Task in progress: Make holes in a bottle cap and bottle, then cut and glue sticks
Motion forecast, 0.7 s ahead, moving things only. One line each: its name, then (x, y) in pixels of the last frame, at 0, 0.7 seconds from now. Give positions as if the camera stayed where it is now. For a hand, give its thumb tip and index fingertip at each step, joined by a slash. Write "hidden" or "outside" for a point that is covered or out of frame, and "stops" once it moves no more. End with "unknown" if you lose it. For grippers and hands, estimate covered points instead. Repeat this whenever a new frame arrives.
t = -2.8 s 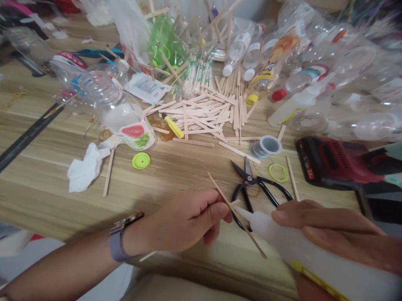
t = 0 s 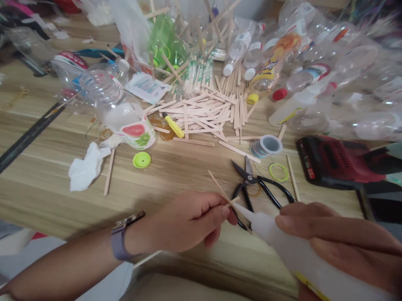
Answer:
right hand: (288, 270)/(332, 242) (275, 266)/(320, 243)

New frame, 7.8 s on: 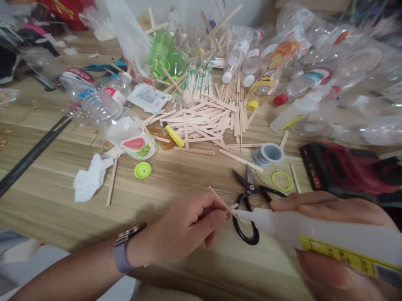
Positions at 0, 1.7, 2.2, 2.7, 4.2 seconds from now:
white glue bottle with yellow label: (327, 240) (333, 232) (326, 223) (327, 228) hidden
wooden stick and skewer cross assembly: (229, 209) (229, 211) (230, 213) (230, 214) (231, 221)
left hand: (226, 213)/(227, 224) (228, 209)/(227, 228) (230, 216)/(227, 227) (233, 217)/(224, 231) (233, 228)/(222, 231)
right hand: (305, 260)/(302, 216) (329, 249)/(316, 206) (318, 232)/(299, 199) (319, 243)/(298, 201) unknown

